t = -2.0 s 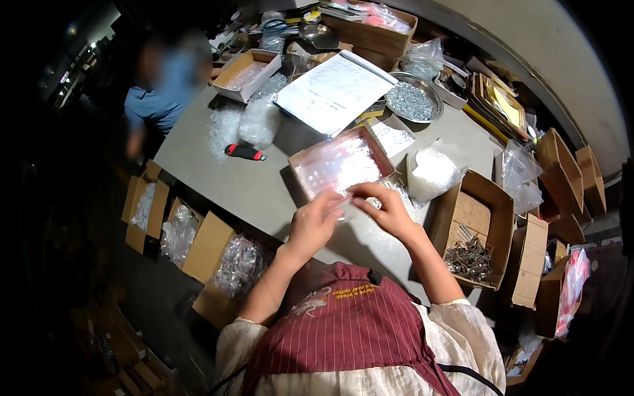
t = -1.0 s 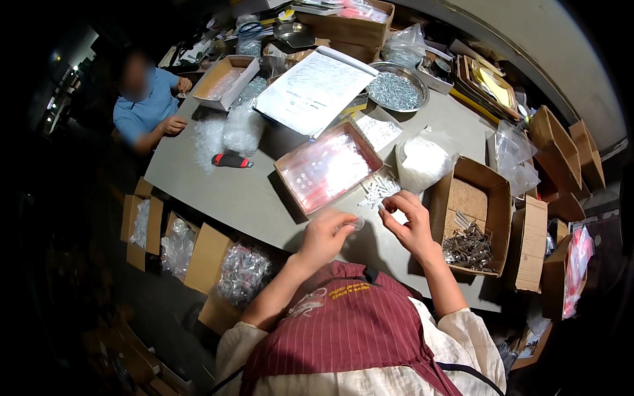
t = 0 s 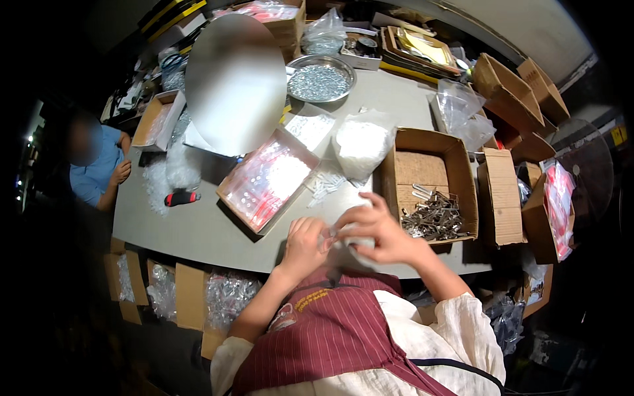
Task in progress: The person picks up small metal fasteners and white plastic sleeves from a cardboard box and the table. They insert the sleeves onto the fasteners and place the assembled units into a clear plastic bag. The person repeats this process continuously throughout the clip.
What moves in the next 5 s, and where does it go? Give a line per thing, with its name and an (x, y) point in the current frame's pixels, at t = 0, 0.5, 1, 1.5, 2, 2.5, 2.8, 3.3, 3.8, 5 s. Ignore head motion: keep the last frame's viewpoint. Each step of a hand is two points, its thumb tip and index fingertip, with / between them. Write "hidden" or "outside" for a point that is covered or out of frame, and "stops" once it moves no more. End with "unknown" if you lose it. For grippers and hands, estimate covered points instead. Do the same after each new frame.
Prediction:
small clear zip bag: (328, 237) (318, 242) (312, 244) (314, 245) (316, 246) (324, 237) (330, 231) (323, 236) (322, 220) (225, 274)
slotted metal fasteners: hidden (432, 186) (406, 164) (402, 160) (399, 166) (400, 172) (362, 186) (326, 221) (324, 230) (229, 275)
left hand: (329, 242)/(324, 228) (329, 242)/(320, 238) (324, 242)/(315, 239) (324, 244)/(316, 239) (327, 247)/(319, 242) (336, 243)/(330, 234) (347, 233)/(340, 224) (334, 238)/(327, 225) (311, 219)/(313, 215) (208, 267)/(211, 265)
right hand: (361, 243)/(344, 231) (430, 187)/(439, 185) (414, 159)/(418, 167) (408, 165)/(405, 162) (406, 171)/(404, 167) (404, 170)/(404, 167) (379, 198)/(376, 192) (345, 245)/(331, 235) (338, 220)/(336, 210) (275, 194)/(279, 182)

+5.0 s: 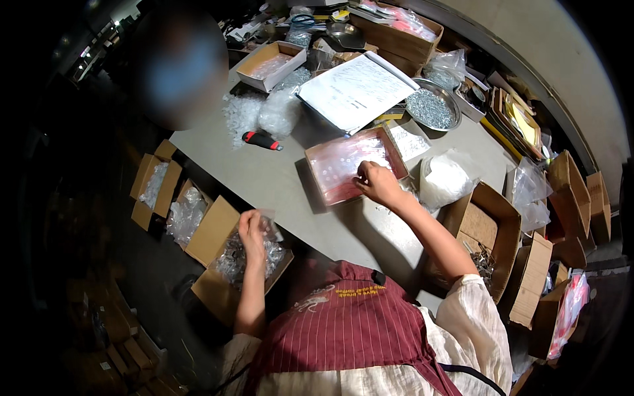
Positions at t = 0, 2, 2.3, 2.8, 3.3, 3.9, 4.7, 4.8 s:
small clear zip bag: hidden (353, 208) (363, 215) (375, 228) (379, 237) (368, 240) (365, 245) (365, 246)
bunch of white plastic sleeves: hidden (393, 205) (393, 203) (379, 225) hidden hidden hidden hidden
left hand: (256, 214)/(260, 214) (354, 210)/(352, 206) (368, 217)/(359, 216) (381, 232)/(376, 219) (377, 238)/(386, 217) (378, 246)/(375, 237) (377, 249)/(373, 242) (376, 250)/(372, 243)
right hand: (354, 182)/(362, 174) (395, 218)/(395, 210) (391, 217)/(396, 212) (396, 235)/(386, 217) (394, 265)/(377, 243) (483, 245)/(490, 243) (472, 255)/(474, 250) (472, 254)/(473, 249)

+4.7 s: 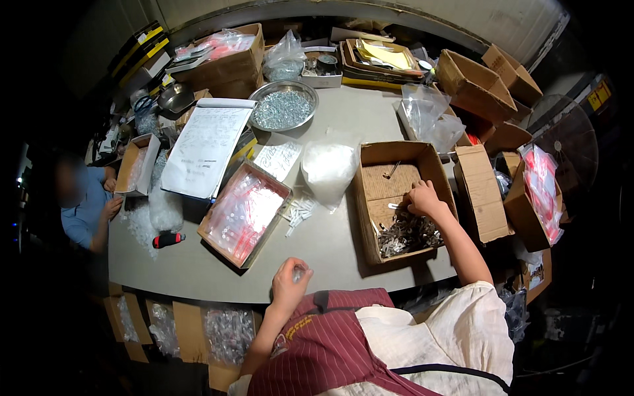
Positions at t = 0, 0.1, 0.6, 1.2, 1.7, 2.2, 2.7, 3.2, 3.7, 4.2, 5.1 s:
small clear zip bag: (297, 274) (298, 275) (295, 275) (335, 246) (306, 258) (296, 258) (290, 255) (283, 251) (284, 271) (266, 278) hidden
slotted metal fasteners: (405, 202) (405, 202) (387, 193) (342, 242) (308, 255) (301, 241) (294, 241) (287, 240) (281, 258) (276, 278) hidden
left hand: (310, 270)/(302, 267) (310, 271)/(302, 268) (307, 271)/(300, 268) (333, 251)/(328, 243) (301, 265)/(298, 255) (300, 261)/(292, 256) (302, 265)/(295, 257) (284, 263)/(277, 251) (274, 274)/(267, 272) (248, 279)/(249, 277) (204, 334)/(205, 331)
right hand: (410, 207)/(409, 201) (409, 207)/(408, 201) (399, 191)/(395, 188) (347, 241)/(346, 234) (315, 254)/(315, 247) (307, 245)/(309, 243) (303, 278)/(295, 275) (296, 255)/(291, 252) (284, 273)/(282, 264) (281, 274)/(283, 270) outside

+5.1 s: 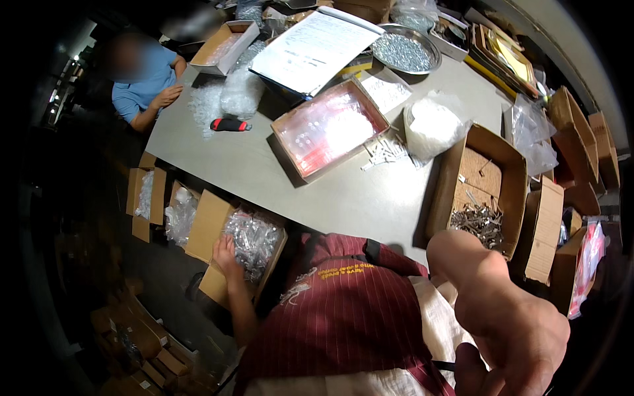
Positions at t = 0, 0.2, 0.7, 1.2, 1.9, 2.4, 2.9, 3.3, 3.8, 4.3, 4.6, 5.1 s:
small clear zip bag: hidden hidden hidden (332, 130) (338, 143) (342, 196) (358, 192) (365, 191) (371, 200) (356, 199) (341, 202) (349, 202)
bunch of white plastic sleeves: hidden hidden hidden hidden hidden (389, 155) (381, 167) (363, 187) hidden hidden hidden hidden
slotted metal fasteners: hidden hidden hidden hidden hidden hidden hidden hidden hidden (477, 172) (454, 167) (454, 169)
left hand: (223, 234)/(225, 231) (263, 179)/(265, 176) (330, 132)/(322, 122) (338, 139)/(321, 140) (334, 154)/(341, 138) (340, 187)/(337, 184) (361, 191)/(351, 192) (369, 197)/(360, 185) (374, 203)/(373, 187) (369, 202)/(362, 198) (357, 203)/(349, 201) (360, 204)/(354, 201)
right hand: outside/(449, 394) outside outside (544, 356)/(540, 352) (392, 163)/(390, 154) (395, 164)/(395, 160) (382, 175)/(381, 166) (384, 195)/(373, 184) (388, 225)/(374, 209) (477, 174)/(481, 171) (465, 178)/(464, 170) (460, 189)/(460, 182)

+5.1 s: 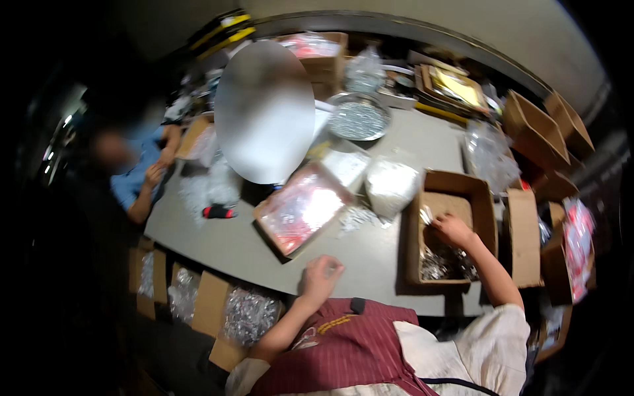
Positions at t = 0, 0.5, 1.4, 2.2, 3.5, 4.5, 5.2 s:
small clear zip bag: (332, 268) (363, 264) (353, 257) (331, 272) hidden hidden hidden
small clear zip bag: hidden hidden hidden hidden hidden (314, 265) (342, 271)
bunch of white plastic sleeves: hidden hidden hidden hidden hidden (358, 230) (358, 248)
slotted metal fasteners: (427, 216) (401, 246) (355, 261) (336, 272) hidden hidden hidden
left hand: (342, 268)/(336, 267) (369, 269)/(363, 260) (352, 257)/(351, 245) (321, 268)/(319, 265) (273, 260)/(254, 248) (313, 265)/(313, 260) (347, 271)/(335, 268)
right hand: (436, 232)/(435, 226) (398, 239)/(397, 237) (364, 255)/(359, 251) (333, 272)/(333, 267) (324, 191)/(314, 183) (361, 240)/(363, 236) (357, 244)/(359, 242)

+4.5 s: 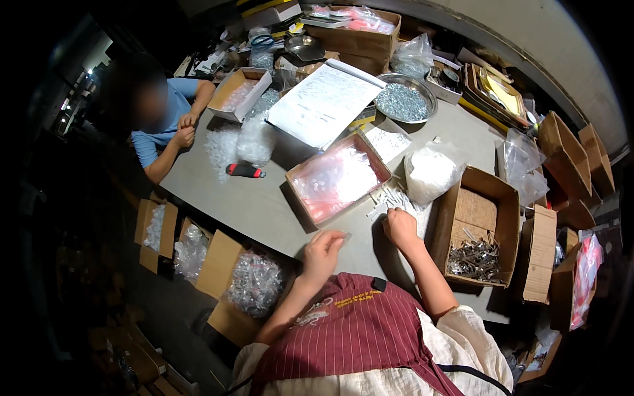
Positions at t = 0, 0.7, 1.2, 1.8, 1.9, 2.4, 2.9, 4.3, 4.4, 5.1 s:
small clear zip bag: (342, 239) (371, 249) (377, 244) (369, 249) (369, 252) (361, 247) (360, 252) (368, 249) (386, 246) (384, 249)
bunch of white plastic sleeves: (386, 211) (390, 228) (379, 239) hidden hidden hidden hidden hidden hidden hidden
slotted metal fasteners: hidden hidden hidden hidden hidden hidden (473, 224) (469, 204) (421, 247) (386, 249)
left hand: (341, 239)/(342, 234) (375, 250)/(364, 245) (376, 252)/(379, 234) (377, 253)/(376, 244) (376, 254)/(374, 244) (373, 251)/(366, 239) (370, 255)/(366, 244) (378, 253)/(375, 242) (392, 251)/(390, 239) (392, 256)/(392, 242)
right hand: (387, 222)/(390, 218) (390, 225)/(392, 223) (399, 257)/(385, 245) (467, 239)/(474, 228) (468, 258)/(484, 243) (479, 225)/(495, 208) (473, 228)/(476, 223) (479, 203)/(481, 200) (438, 229)/(440, 225) (405, 256)/(396, 244)

